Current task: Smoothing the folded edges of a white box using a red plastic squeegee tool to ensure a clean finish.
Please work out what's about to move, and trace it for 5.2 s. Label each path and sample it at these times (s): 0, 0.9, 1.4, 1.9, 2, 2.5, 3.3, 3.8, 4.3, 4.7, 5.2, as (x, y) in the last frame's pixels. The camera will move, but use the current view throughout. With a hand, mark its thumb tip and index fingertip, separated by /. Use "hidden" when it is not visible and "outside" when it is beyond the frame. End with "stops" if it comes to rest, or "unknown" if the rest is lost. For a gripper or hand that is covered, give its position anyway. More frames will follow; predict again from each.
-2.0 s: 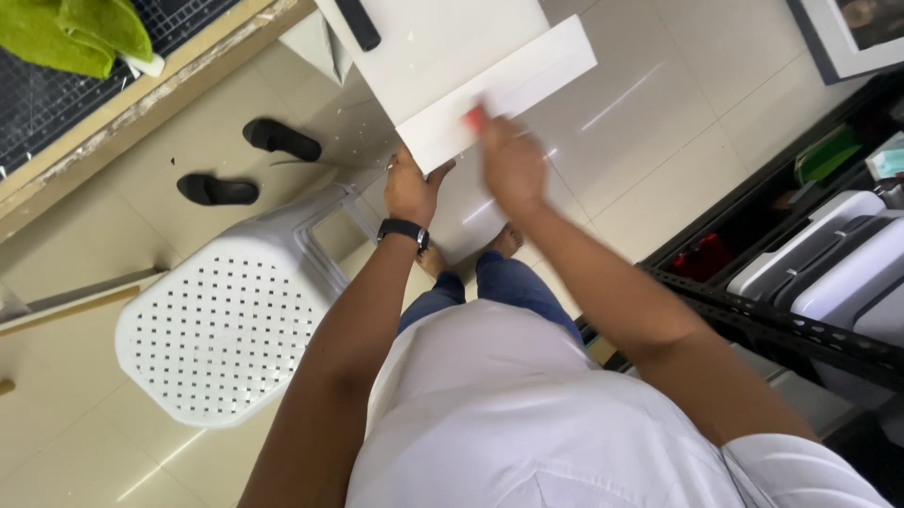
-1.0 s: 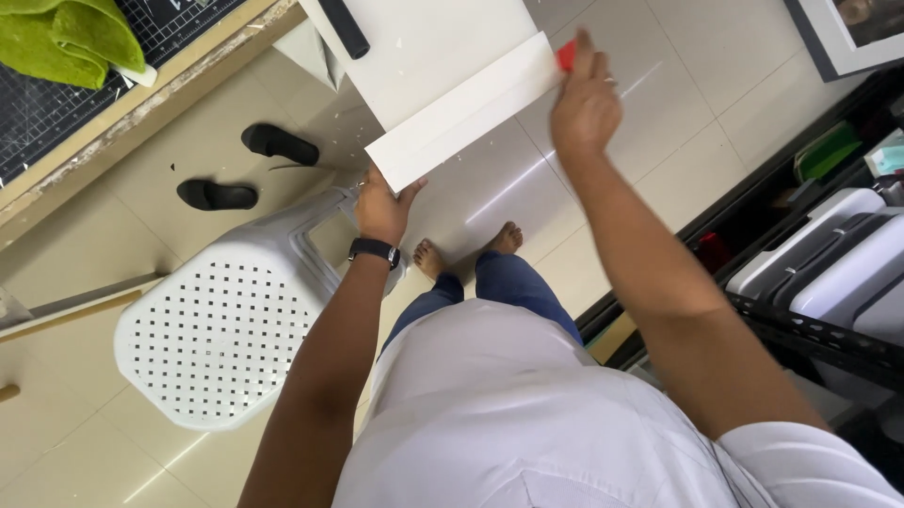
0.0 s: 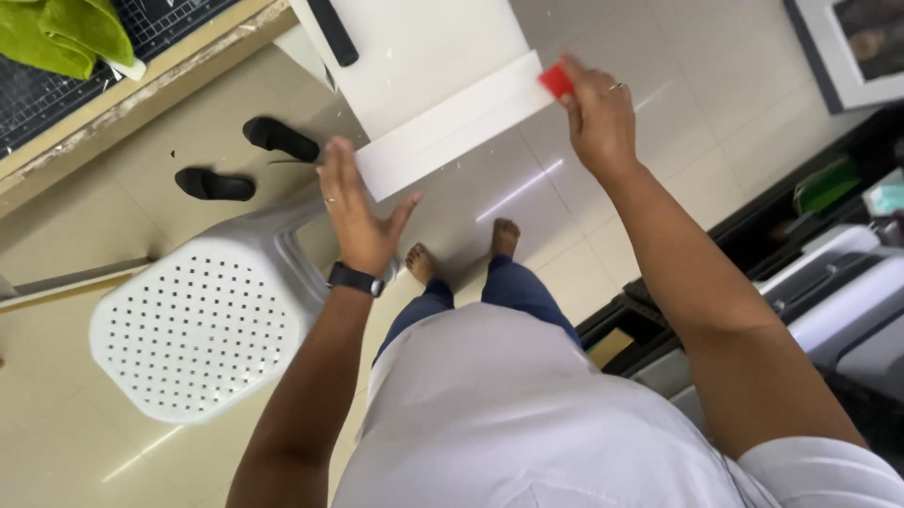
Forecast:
red plastic squeegee: (557, 80) (536, 107) (533, 105) (543, 107) (540, 92) (557, 90) (532, 74) (502, 92) (534, 70) (484, 103) (538, 91)
left hand: (426, 189)/(358, 141) (509, 128)/(500, 106) (511, 127)/(504, 105) (510, 128)/(504, 107) (510, 129)/(504, 105) (512, 125)/(503, 105) (505, 126)/(494, 108) (516, 124)/(484, 102) (507, 127)/(489, 112) (504, 130)/(448, 103) (443, 167)/(341, 182)
right hand: (572, 89)/(568, 55) (545, 93)/(536, 97) (550, 81)/(535, 98) (560, 88)/(545, 91) (555, 78)/(537, 85) (564, 83)/(551, 77) (550, 67)/(525, 59) (514, 81)/(491, 68) (549, 66)/(524, 55) (498, 99)/(473, 90) (537, 98)/(530, 59)

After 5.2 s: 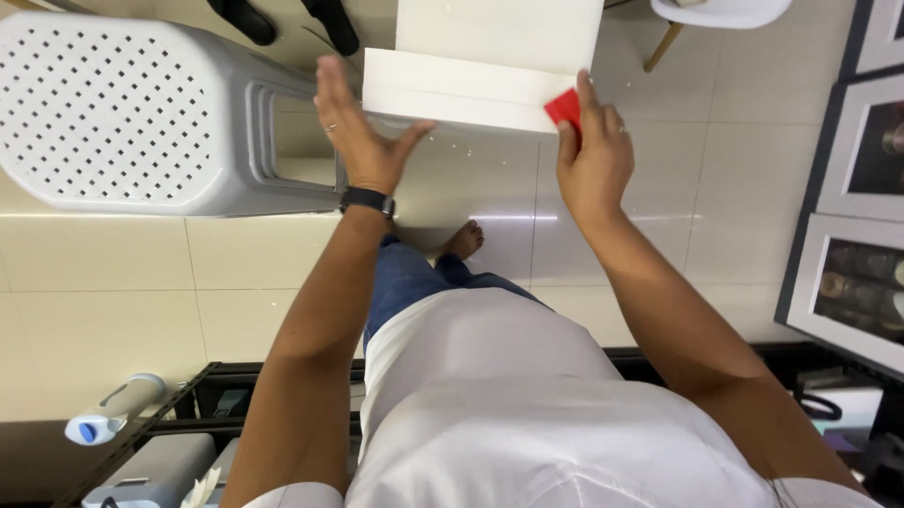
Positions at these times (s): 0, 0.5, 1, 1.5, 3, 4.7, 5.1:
red plastic squeegee: (564, 109) (454, 98) (428, 88) (497, 103) (505, 109) (628, 234) outside
shallow white box: (475, 92) (490, 92) (491, 85) (487, 89) (490, 91) outside outside
left hand: (439, 120)/(333, 62) (431, 120)/(399, 74) (411, 124)/(396, 63) (408, 126)/(385, 56) (421, 117)/(395, 63) outside outside
right hand: (559, 116)/(575, 73) (463, 118)/(479, 77) (448, 117)/(467, 74) (489, 121)/(519, 87) (518, 129)/(531, 114) (623, 226)/(671, 214) outside

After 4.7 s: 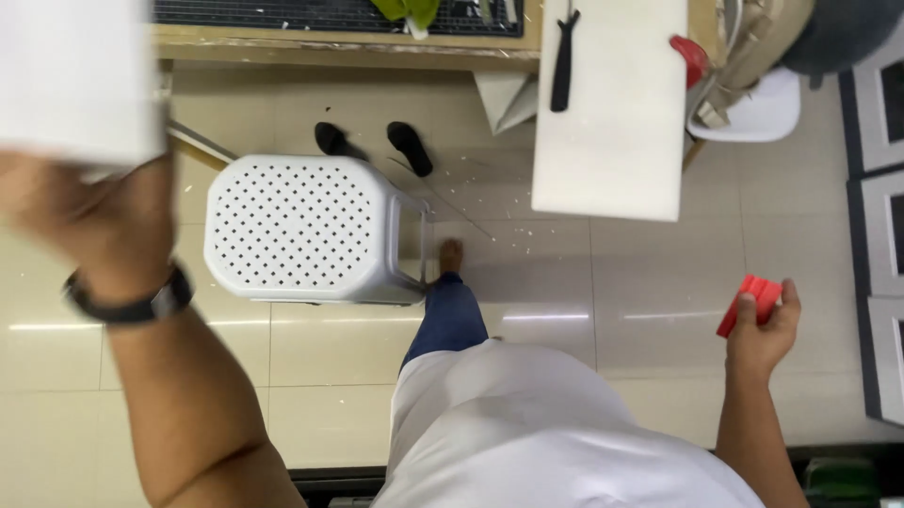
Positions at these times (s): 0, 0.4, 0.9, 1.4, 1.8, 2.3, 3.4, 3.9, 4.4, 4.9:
red plastic squeegee: (750, 302) (598, 129) (583, 118) (573, 114) (572, 117) (531, 49) outside outside outside outside
shallow white box: (73, 78) outside outside outside outside outside outside outside stops
left hand: (150, 105)/(100, 101) outside (202, 5)/outside (266, 181)/(195, 193) (275, 169)/(210, 189) (279, 187)/(217, 197) outside outside outside outside
right hand: (746, 295)/(787, 284) (593, 138)/(611, 105) (583, 125)/(599, 96) (574, 118)/(587, 89) (574, 121)/(584, 94) (524, 57)/(547, 20) outside outside outside outside

